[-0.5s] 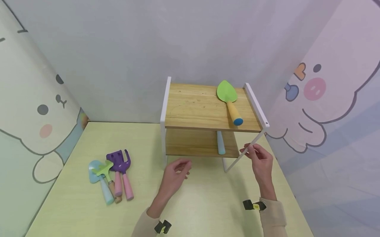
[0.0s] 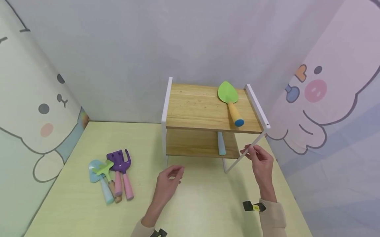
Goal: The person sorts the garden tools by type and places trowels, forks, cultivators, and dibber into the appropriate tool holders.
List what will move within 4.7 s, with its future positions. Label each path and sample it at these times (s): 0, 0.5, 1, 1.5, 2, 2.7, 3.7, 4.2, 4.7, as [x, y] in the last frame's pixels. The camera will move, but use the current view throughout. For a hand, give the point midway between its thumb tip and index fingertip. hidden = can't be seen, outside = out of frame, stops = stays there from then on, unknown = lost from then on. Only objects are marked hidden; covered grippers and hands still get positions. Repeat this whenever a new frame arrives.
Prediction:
purple garden fork with pink handle: [124, 173] [124, 173] [124, 173] [124, 173] [124, 173] [124, 173] [129, 175] [131, 176] [135, 177]
left hand: [184, 171] [170, 176] [161, 178] [151, 179] [140, 181] [128, 184] [128, 184] [131, 184] [136, 186]

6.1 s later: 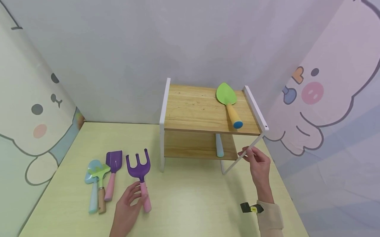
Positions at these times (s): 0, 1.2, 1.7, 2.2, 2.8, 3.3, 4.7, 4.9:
purple garden fork with pink handle: [142, 179] [162, 179] [173, 176] [181, 166] [186, 155] [188, 145] [199, 141] [199, 141]
left hand: [142, 191] [160, 190] [171, 187] [179, 179] [185, 166] [189, 155] [199, 140] [199, 140]

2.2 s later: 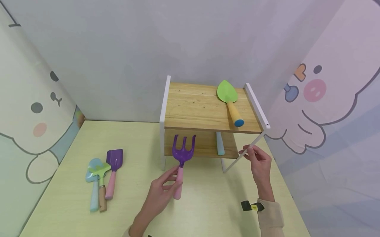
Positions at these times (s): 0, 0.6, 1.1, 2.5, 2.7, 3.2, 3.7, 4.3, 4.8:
purple garden fork with pink handle: [181, 165] [186, 153] [188, 144] [199, 139] stops
left hand: [180, 177] [185, 164] [189, 154] [200, 139] [200, 139] [201, 137] [202, 137] [203, 138] [199, 140]

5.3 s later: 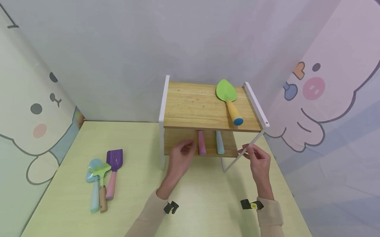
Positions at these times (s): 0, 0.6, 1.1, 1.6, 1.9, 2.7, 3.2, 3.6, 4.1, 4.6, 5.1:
left hand: [195, 145] [189, 155] [181, 164] [171, 168] [164, 171] [146, 176] [137, 176] [129, 177] [117, 178] [110, 180] [111, 182]

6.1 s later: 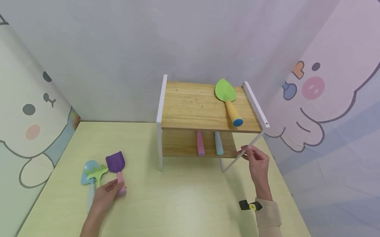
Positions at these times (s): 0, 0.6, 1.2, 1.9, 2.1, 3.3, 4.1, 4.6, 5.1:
purple square shovel with pink handle: [119, 172] [126, 174] [128, 175] [131, 172] [132, 171] [153, 173] [176, 154] [181, 135] [189, 118]
left hand: [118, 183] [124, 186] [126, 190] [130, 189] [131, 189] [150, 192] [171, 176] [178, 158] [188, 140]

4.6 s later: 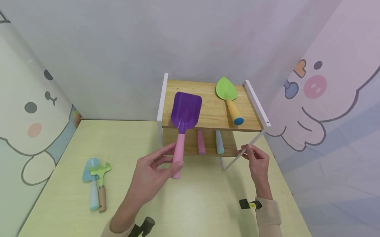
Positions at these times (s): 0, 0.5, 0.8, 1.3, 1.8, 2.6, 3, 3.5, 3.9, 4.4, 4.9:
purple square shovel with pink handle: [182, 134] [189, 117] [192, 111] [198, 104] [202, 103] [206, 100] stops
left hand: [178, 157] [189, 139] [192, 130] [202, 118] [206, 112] [212, 108] [212, 106] [206, 107] [204, 117] [196, 132] [187, 146]

